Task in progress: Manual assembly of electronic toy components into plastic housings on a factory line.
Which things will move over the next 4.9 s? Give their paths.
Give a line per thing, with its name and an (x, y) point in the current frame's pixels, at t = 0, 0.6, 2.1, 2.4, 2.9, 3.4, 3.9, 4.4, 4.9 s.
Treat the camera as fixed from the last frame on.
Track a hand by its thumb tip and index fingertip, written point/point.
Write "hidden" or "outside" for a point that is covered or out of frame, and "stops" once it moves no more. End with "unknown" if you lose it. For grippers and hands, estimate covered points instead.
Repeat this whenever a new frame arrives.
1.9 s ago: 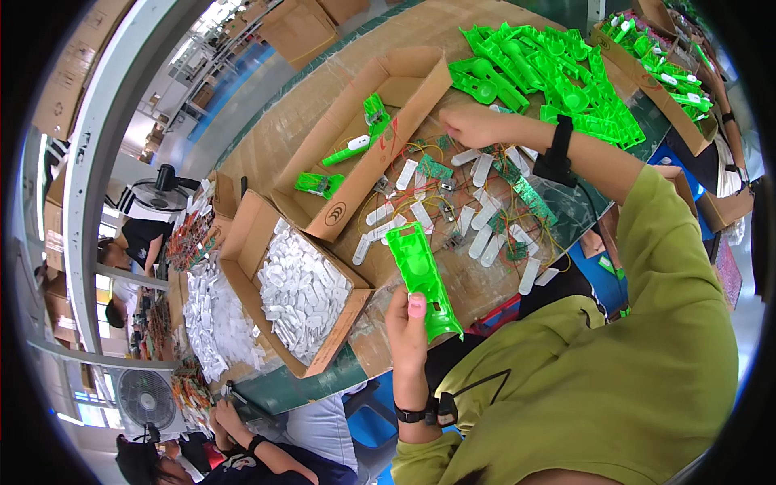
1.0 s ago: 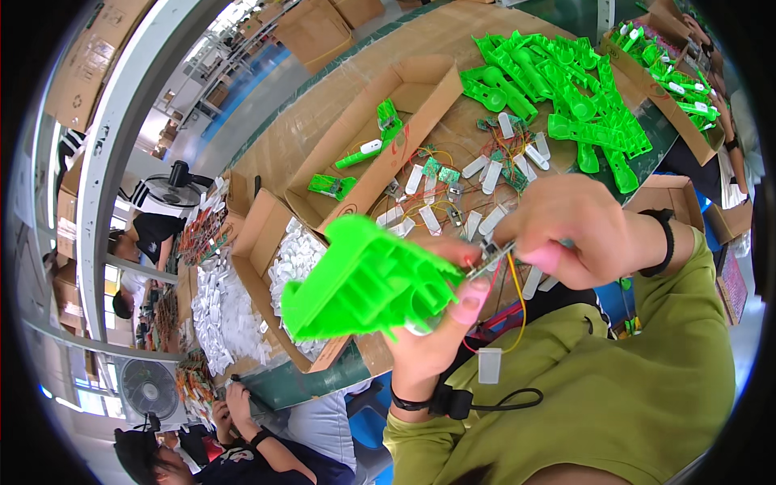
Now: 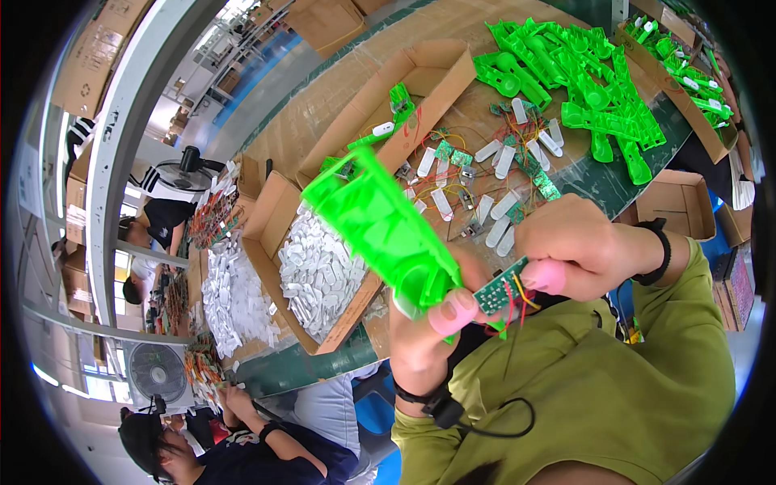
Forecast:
green plastic housing: (388, 236) (380, 304) (394, 226) (453, 175) (495, 174) (499, 190) (397, 196) (425, 212) (452, 234)
wired circuit board with white light: (502, 289) (489, 270) (451, 290) (467, 253) (486, 290) (502, 298) (449, 254) (460, 259) (465, 271)
left hand: (465, 304)/(463, 267) (475, 286)/(424, 264) (366, 261)/(408, 185) (467, 276)/(441, 262) (482, 305)/(462, 277) (488, 289)/(472, 257) (445, 273)/(414, 226) (461, 270)/(441, 254) (478, 283)/(451, 259)
right hand: (523, 275)/(539, 266) (508, 273)/(534, 267) (472, 292)/(437, 264) (490, 246)/(460, 235) (508, 294)/(473, 243) (518, 296)/(472, 248) (524, 313)/(487, 296) (588, 204)/(507, 144) (493, 207)/(501, 236)

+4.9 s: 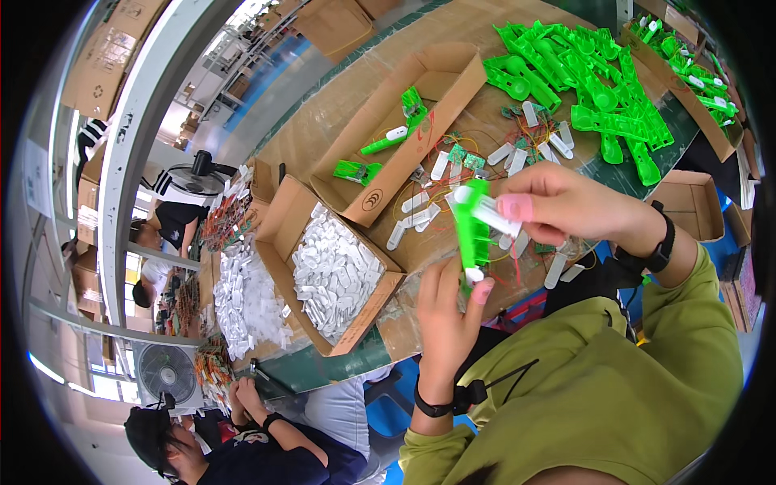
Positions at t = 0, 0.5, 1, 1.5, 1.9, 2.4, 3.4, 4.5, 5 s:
green plastic housing: (472, 230) (508, 259) (453, 201) (343, 164) stops
wired circuit board with white light: (481, 269) (516, 297) (472, 254) hidden hidden hidden hidden hidden hidden
green plastic housing: (614, 124) (614, 124) (614, 124) (614, 124) (602, 127) (545, 197) (511, 329) (420, 242) (352, 274)
small white plastic button: hidden hidden hidden hidden hidden (360, 269) hidden (418, 285) (405, 326)
wired circuit board with white light: (457, 154) (457, 154) (457, 154) (457, 154) (457, 154) (457, 154) (457, 154) (442, 101) (478, 253)
left hand: (493, 282)/(467, 259) (510, 312)/(497, 283) (449, 251)/(443, 239) (333, 265)/(324, 257) (347, 282)/(338, 272) (369, 264)/(360, 251) (496, 321)/(496, 304) (441, 271)/(440, 254) (471, 278)/(442, 253)
right hand: (509, 206)/(516, 235) (510, 221)/(497, 193) (526, 148)/(507, 144) (612, 142)/(600, 108) (631, 144)/(612, 113) (589, 215)/(558, 157) (543, 315)/(497, 302) (461, 103)/(462, 96) (503, 258)/(510, 236)

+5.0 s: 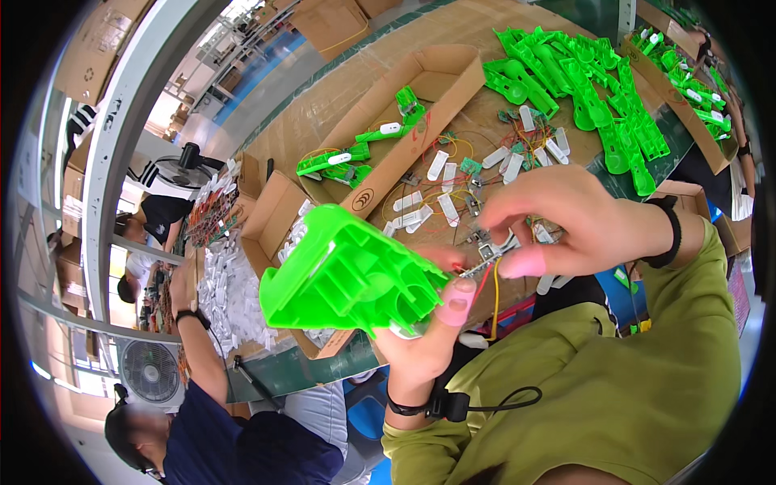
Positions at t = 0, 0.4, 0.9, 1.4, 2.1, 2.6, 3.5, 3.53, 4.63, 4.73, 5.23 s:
green plastic housing: (352, 276) (386, 349) (387, 228) (382, 235) (401, 225) (417, 225) (478, 187) (481, 187) (450, 212) (453, 210) (454, 224)
small white plastic button: (404, 331) (435, 347) (413, 304) (412, 309) (427, 303) (437, 308) (465, 272) (466, 272) (464, 296) (482, 299) (469, 290)
wired circuit board with white light: (487, 257) (475, 251) (457, 315) (448, 300) (449, 299) (461, 303) (492, 282) (492, 283) (511, 303) stops
left hand: (473, 283)/(444, 256) (469, 271)/(439, 260) (346, 301)/(441, 224) (347, 298)/(428, 232) (373, 277)/(437, 223) (377, 277)/(417, 193) (484, 303)/(467, 285) (488, 307)/(469, 286) (492, 309)/(476, 259) (491, 317)/(481, 264) (503, 295)/(481, 249)
right hand: (509, 263)/(516, 241) (500, 255)/(534, 250) (489, 315)/(509, 309) (475, 300)/(494, 297) (474, 302)/(497, 298) (480, 312)/(448, 285) (519, 278)/(483, 249) (520, 282)/(485, 250) (534, 299)/(495, 258) (540, 290)/(501, 255) (531, 288)/(498, 252)

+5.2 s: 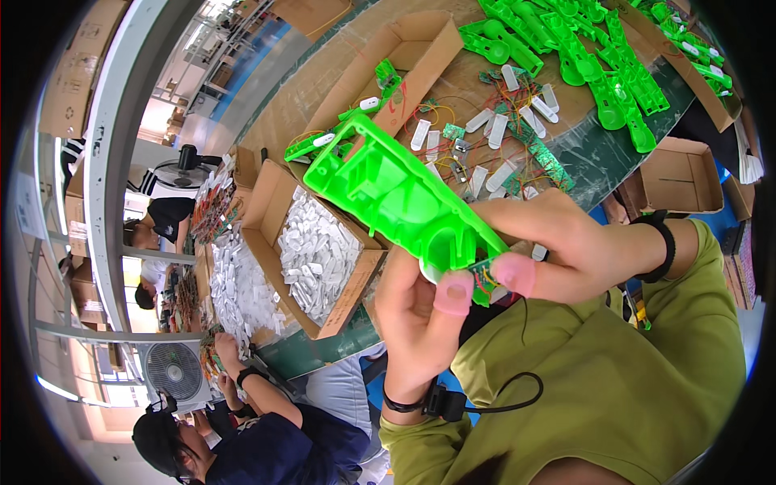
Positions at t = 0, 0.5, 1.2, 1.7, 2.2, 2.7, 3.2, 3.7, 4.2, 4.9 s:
green plastic housing: (403, 204) (376, 192) (382, 193) (430, 202) (480, 211) (429, 197) (422, 190) (362, 92) (356, 99) (356, 99)
small white plastic button: (430, 272) (410, 256) (397, 254) (434, 256) (463, 266) (438, 254) (431, 226) hidden hidden hidden
wired circuit board with white light: (483, 275) (461, 245) (430, 247) (444, 250) (457, 249) (468, 249) (463, 233) hidden hidden hidden
green plastic housing: (514, 47) (514, 47) (514, 47) (514, 47) (514, 47) (514, 47) (514, 47) (514, 47) (514, 47) (521, 14)
left hand: (467, 276)/(446, 225) (443, 273)/(416, 210) (420, 246)/(400, 234) (449, 248)/(423, 236) (483, 263)/(463, 246) (458, 252)/(446, 231) (445, 233)/(446, 202) (335, 270)/(324, 260) (345, 253)/(336, 238) (333, 229)/(325, 219)
right hand: (500, 266)/(459, 228) (515, 262)/(464, 237) (576, 246)/(524, 277) (486, 134)/(472, 192) (496, 149)/(456, 187) (492, 254)/(463, 223) (476, 226)/(466, 209) (368, 61)/(372, 54) (536, 76)/(545, 65) (571, 20)/(553, 6)

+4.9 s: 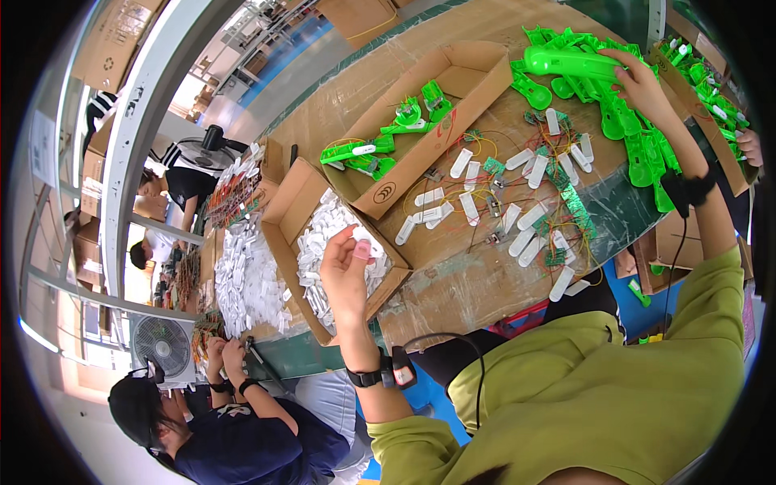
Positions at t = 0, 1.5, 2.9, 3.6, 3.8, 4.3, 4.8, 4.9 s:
green plastic housing: (572, 63) (549, 304) (453, 273) (371, 270) (373, 326) (374, 315) (406, 236) (416, 234)
small white plastic button: (367, 241) (527, 316) hidden (418, 300) (426, 336) (428, 330) (431, 323) (435, 320)
wired circuit board with white light: (493, 166) (493, 166) (491, 164) (503, 216) (509, 254) (497, 249) (471, 323) (466, 319)
left hand: (363, 243)/(356, 231) (523, 315)/(519, 290) (435, 291)/(452, 265) (473, 251)/(451, 224) (495, 278)/(479, 255) (491, 279)/(449, 248) (349, 309)/(473, 237) (363, 298)/(472, 236)
right hand: (616, 76)/(601, 59) (563, 243)/(538, 236) (496, 164)/(501, 160) (522, 209)/(511, 197) (526, 254)/(537, 241) (523, 263)/(554, 252) (496, 340)/(527, 320) (487, 336)/(520, 320)

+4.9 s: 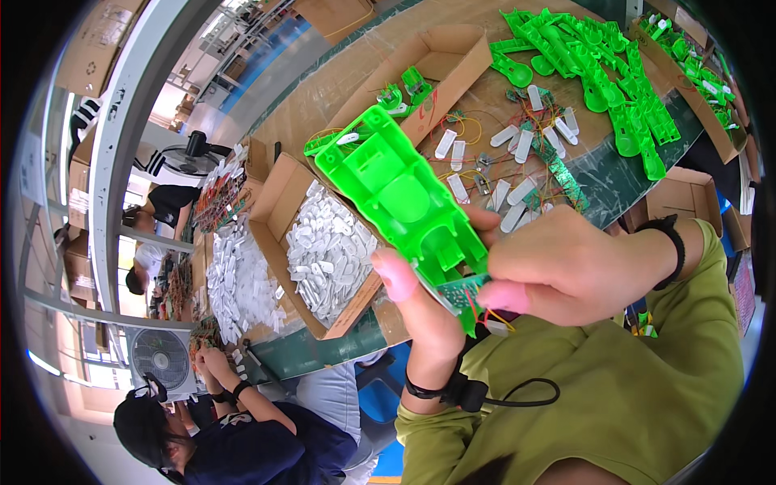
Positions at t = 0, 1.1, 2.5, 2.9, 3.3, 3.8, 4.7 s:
green plastic housing: (406, 209) (456, 148) (438, 176) (439, 176) (414, 221) (397, 222) (432, 222)
small white plastic button: (433, 291) (444, 233) (439, 268) (442, 269) (430, 303) (433, 301) (472, 308)
wired circuit board with white light: (466, 292) (474, 237) (468, 275) (470, 276) (482, 302) (493, 288) (541, 299)
left hand: (354, 268)/(464, 204) (467, 273)/(441, 251) (461, 294)/(438, 280) (468, 296)/(443, 274) (463, 303)/(450, 268) (470, 292)/(448, 256) (509, 311)/(491, 272)
right hand: (491, 305)/(523, 286) (500, 246)/(444, 209) (489, 277)/(462, 259) (492, 273)/(460, 249) (506, 316)/(455, 262) (508, 304)/(459, 241) (550, 313)/(502, 243)

